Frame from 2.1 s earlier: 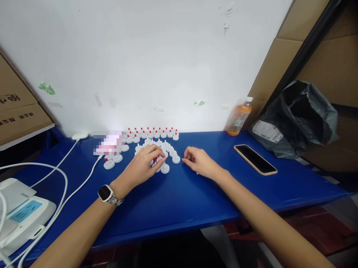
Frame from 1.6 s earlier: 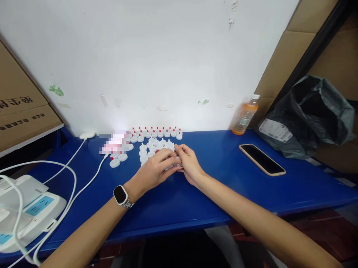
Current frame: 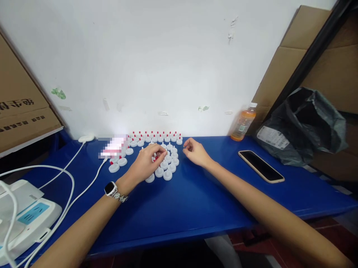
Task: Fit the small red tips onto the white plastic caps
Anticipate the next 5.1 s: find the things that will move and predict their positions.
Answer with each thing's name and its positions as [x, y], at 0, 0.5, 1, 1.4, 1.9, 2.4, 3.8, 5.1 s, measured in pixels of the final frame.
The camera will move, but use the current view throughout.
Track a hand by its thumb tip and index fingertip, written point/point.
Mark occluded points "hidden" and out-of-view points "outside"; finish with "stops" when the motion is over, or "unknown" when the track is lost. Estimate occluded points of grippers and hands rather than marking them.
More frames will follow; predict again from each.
white plastic nozzle cap: [174, 138] [167, 142] [158, 148] [131, 138] [161, 152] [176, 151] hidden hidden
white plastic nozzle cap: [180, 141] [180, 141] [180, 141] hidden hidden hidden hidden [173, 138]
left hand: [167, 153]/[166, 156] [164, 152]/[162, 141] [160, 154]/[163, 145] [140, 140]/[143, 142] [165, 158]/[165, 146] [167, 158]/[168, 155] [152, 152]/[153, 142] [167, 150]/[167, 151]
right hand: [185, 151]/[184, 148] [172, 140]/[173, 142] [163, 139]/[167, 152] [169, 136]/[173, 148] [164, 145]/[166, 148] [178, 150]/[180, 151] [162, 146]/[170, 153] [173, 137]/[174, 135]

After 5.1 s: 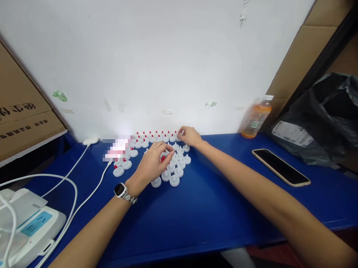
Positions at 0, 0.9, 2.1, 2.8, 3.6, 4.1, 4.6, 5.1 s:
white plastic nozzle cap: [178, 138] [166, 154] [187, 149] hidden hidden hidden hidden hidden
white plastic nozzle cap: hidden hidden hidden hidden [181, 136] [164, 153] [166, 150] [156, 150]
left hand: [173, 152]/[173, 153] [170, 160]/[173, 149] [172, 159]/[173, 153] [177, 154]/[178, 153] [172, 157]/[173, 158] [169, 157]/[170, 151] [161, 150]/[164, 147] [161, 156]/[159, 141]
right hand: [179, 136]/[179, 134] [169, 148]/[177, 158] [191, 143]/[190, 145] [186, 149]/[186, 149] [181, 134]/[181, 133] [168, 149]/[173, 157] [172, 136]/[177, 149] [168, 146]/[167, 144]

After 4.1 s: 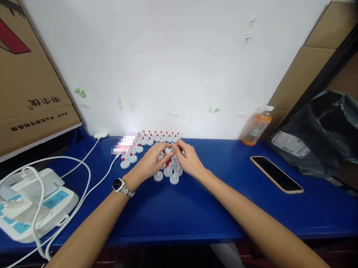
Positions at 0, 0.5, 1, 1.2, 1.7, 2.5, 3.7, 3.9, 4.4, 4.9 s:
white plastic nozzle cap: [169, 150] [171, 147] [161, 146] [168, 149] [182, 144] hidden hidden hidden hidden hidden
white plastic nozzle cap: hidden hidden hidden hidden hidden [170, 144] [168, 152] [174, 139] [174, 144] hidden
left hand: [173, 153]/[175, 148] [167, 146]/[169, 144] [166, 152]/[165, 139] [173, 154]/[167, 135] [174, 154]/[171, 146] [172, 152]/[170, 142] [171, 156]/[171, 147] [172, 154]/[168, 140] [169, 152]/[170, 151] [170, 154]/[172, 153]
right hand: [173, 146]/[177, 153] [177, 135]/[180, 147] [173, 144]/[171, 142] [171, 144]/[172, 145] [183, 141]/[181, 142] [175, 140]/[176, 142] [172, 148]/[172, 149] [176, 138]/[176, 138] [174, 138]/[175, 141] [179, 132]/[178, 133]

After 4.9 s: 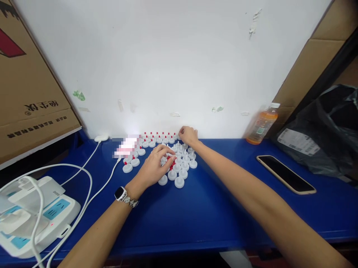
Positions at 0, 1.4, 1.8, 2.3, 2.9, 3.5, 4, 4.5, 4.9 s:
white plastic nozzle cap: [180, 137] [168, 150] [178, 145] [178, 143] hidden hidden hidden hidden hidden
white plastic nozzle cap: hidden hidden hidden hidden [176, 137] [173, 143] [170, 156] [174, 151] [170, 150]
left hand: [174, 157]/[176, 155] [170, 156]/[168, 149] [170, 154]/[166, 146] [171, 156]/[169, 155] [172, 157]/[170, 156] [171, 155]/[167, 142] [174, 161]/[176, 154] [169, 155]/[170, 145] [169, 156]/[169, 146]
right hand: [182, 133]/[180, 134] [174, 146]/[173, 153] [179, 136]/[178, 137] [179, 139]/[176, 141] [176, 135]/[176, 135] [176, 139]/[178, 140] [175, 154]/[177, 158] [181, 140]/[184, 153] [179, 147]/[177, 154]

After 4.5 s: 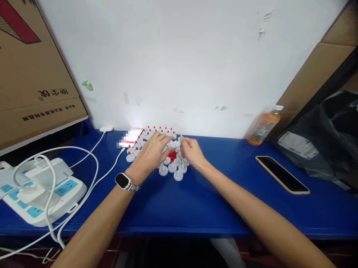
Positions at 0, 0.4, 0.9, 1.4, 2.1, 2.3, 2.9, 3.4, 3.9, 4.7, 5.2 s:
white plastic nozzle cap: [176, 144] [172, 143] [187, 147] [186, 151] hidden hidden hidden hidden hidden hidden hidden
white plastic nozzle cap: hidden hidden hidden hidden [173, 135] [173, 133] [174, 146] [168, 143] [173, 134] hidden hidden
white plastic nozzle cap: hidden hidden hidden hidden hidden hidden hidden hidden hidden [166, 133] [171, 140]
left hand: [171, 147]/[172, 138] [171, 149]/[171, 140] [178, 149]/[177, 143] [175, 146]/[172, 149] [168, 145]/[166, 150] [170, 144]/[168, 143] [177, 151]/[177, 145] [169, 148]/[169, 140] [166, 147]/[167, 140] [162, 145]/[160, 137] [171, 145]/[173, 138]
right hand: [183, 134]/[185, 146] [181, 140]/[178, 148] [189, 144]/[188, 145] [187, 148]/[188, 151] [173, 133]/[174, 133] [174, 129]/[174, 131] [178, 142]/[181, 149] [177, 140]/[179, 150] [174, 133]/[173, 133] [168, 128]/[168, 131] [179, 134]/[180, 145]

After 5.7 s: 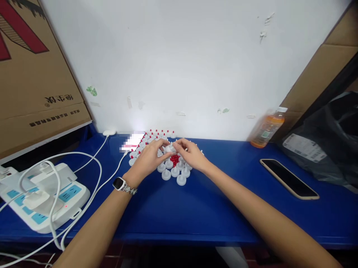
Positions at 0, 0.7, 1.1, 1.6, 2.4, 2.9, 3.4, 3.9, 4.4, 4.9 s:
white plastic nozzle cap: hidden hidden hidden [173, 136] [175, 146] [171, 146] [175, 134] hidden hidden hidden
white plastic nozzle cap: hidden hidden hidden hidden hidden hidden hidden [164, 138] [167, 143] [177, 150]
left hand: [174, 154]/[171, 146] [172, 154]/[168, 153] [173, 155]/[169, 154] [170, 152]/[166, 154] [178, 152]/[182, 145] [172, 151]/[172, 143] [171, 149]/[167, 144] [165, 151]/[164, 154] [168, 148]/[164, 137] [179, 155]/[178, 147]
right hand: [174, 145]/[173, 150] [173, 139]/[171, 141] [172, 140]/[171, 141] [174, 132]/[174, 133] [178, 140]/[183, 153] [177, 148]/[183, 154] [177, 132]/[175, 133] [165, 134]/[166, 134] [171, 137]/[172, 142] [181, 144]/[184, 155]

